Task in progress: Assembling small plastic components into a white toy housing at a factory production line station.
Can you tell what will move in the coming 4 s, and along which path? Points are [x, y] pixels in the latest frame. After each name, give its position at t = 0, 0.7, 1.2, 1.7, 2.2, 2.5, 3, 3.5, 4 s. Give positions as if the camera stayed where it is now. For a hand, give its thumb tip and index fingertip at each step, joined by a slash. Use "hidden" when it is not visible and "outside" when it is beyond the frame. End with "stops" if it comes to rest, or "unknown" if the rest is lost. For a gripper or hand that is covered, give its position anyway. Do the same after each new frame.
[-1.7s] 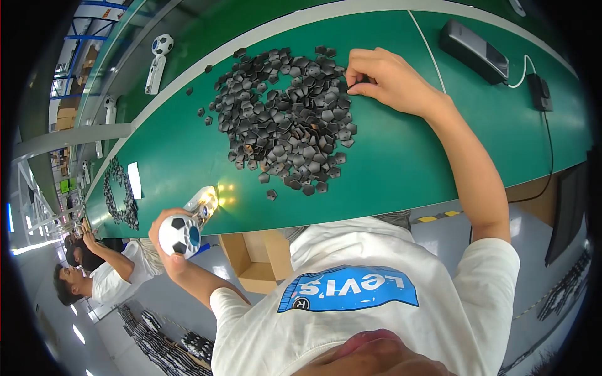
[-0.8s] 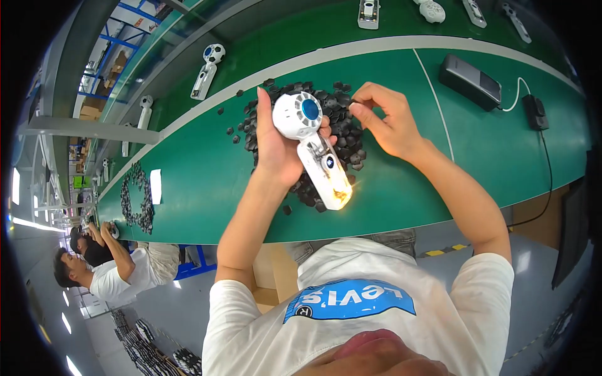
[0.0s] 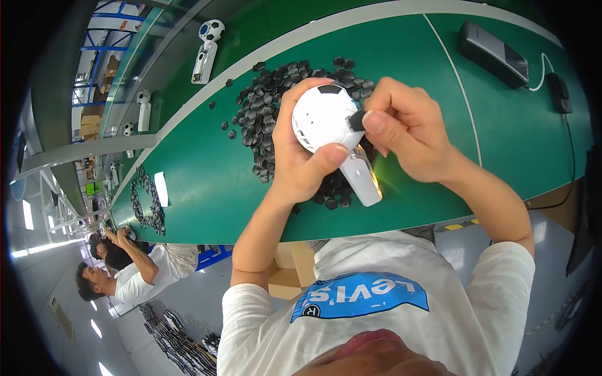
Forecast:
white soccer-ball handheld fan: [339, 141] [341, 150] [335, 154] [326, 157] [303, 162] [301, 171] [299, 159] [306, 162] [310, 161]
black pentagon plastic piece: [357, 120] [352, 132] [342, 140] [323, 132] [289, 151] [304, 172] [288, 134] [302, 143] [311, 131]
left hand: [343, 146]/[319, 80] [366, 147]/[323, 87] [348, 145]/[315, 98] [331, 138]/[314, 100] [283, 151]/[277, 115] [291, 173]/[284, 135] [271, 125]/[278, 101] [282, 134]/[287, 105] [296, 121]/[301, 102]
right hand: [365, 118]/[377, 125] [354, 127]/[379, 142] [349, 135]/[376, 153] [337, 131]/[365, 150] [383, 100]/[388, 99] [381, 102]/[374, 94] [373, 92]/[370, 84] [372, 92]/[374, 86] [375, 97]/[359, 95]

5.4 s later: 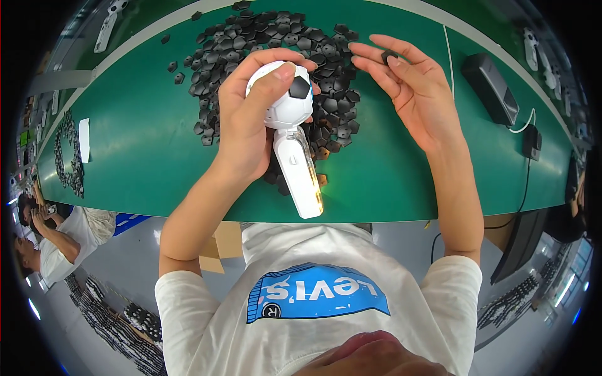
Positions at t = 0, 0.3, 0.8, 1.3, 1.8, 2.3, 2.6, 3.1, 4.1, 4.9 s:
white soccer-ball handheld fan: [289, 132] [305, 132] [309, 127] [307, 129] [307, 128] [314, 126] [311, 128] [315, 130] [318, 128] [319, 132]
black pentagon plastic piece: [299, 88] [330, 91] [336, 83] [332, 87] [330, 81] [327, 78] [325, 81] [328, 79] [335, 77] [342, 83]
black pentagon plastic piece: [389, 57] [389, 56] [377, 62] [354, 69] [355, 72] [335, 112] [346, 104] [335, 118] [338, 111] [343, 108]
left hand: [288, 66]/[302, 57] [313, 84]/[317, 52] [296, 108]/[315, 53] [294, 100]/[312, 50] [294, 96]/[311, 52] [287, 98]/[309, 54] [281, 104]/[311, 54] [283, 97]/[310, 54] [295, 84]/[314, 54] [285, 78]/[315, 47]
right hand: [394, 58]/[371, 42] [384, 69]/[364, 59] [388, 61]/[372, 60] [358, 76]/[356, 60] [357, 79]/[347, 69] [352, 110]/[347, 101] [346, 111]/[347, 100] [343, 122]/[350, 111] [336, 121]/[349, 104] [344, 114]/[354, 94]

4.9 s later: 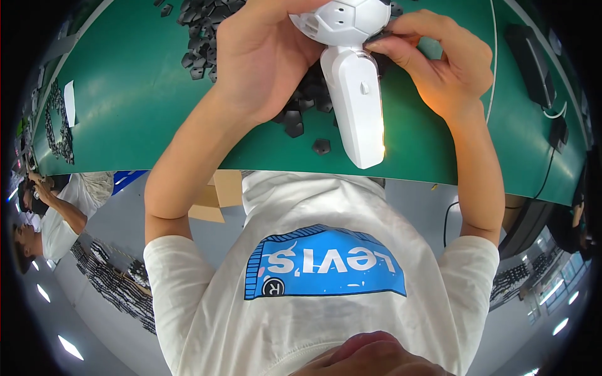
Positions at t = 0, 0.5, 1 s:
white soccer-ball handheld fan: [348, 58] [353, 63] [347, 75]
black pentagon plastic piece: [384, 1] [393, 4] [390, 41]
black pentagon plastic piece: [377, 38] [383, 54] [373, 82]
left hand: outside [400, 77]/outside [402, 106]/outside
right hand: [379, 45]/[393, 22] [376, 53]/outside [364, 92]/outside

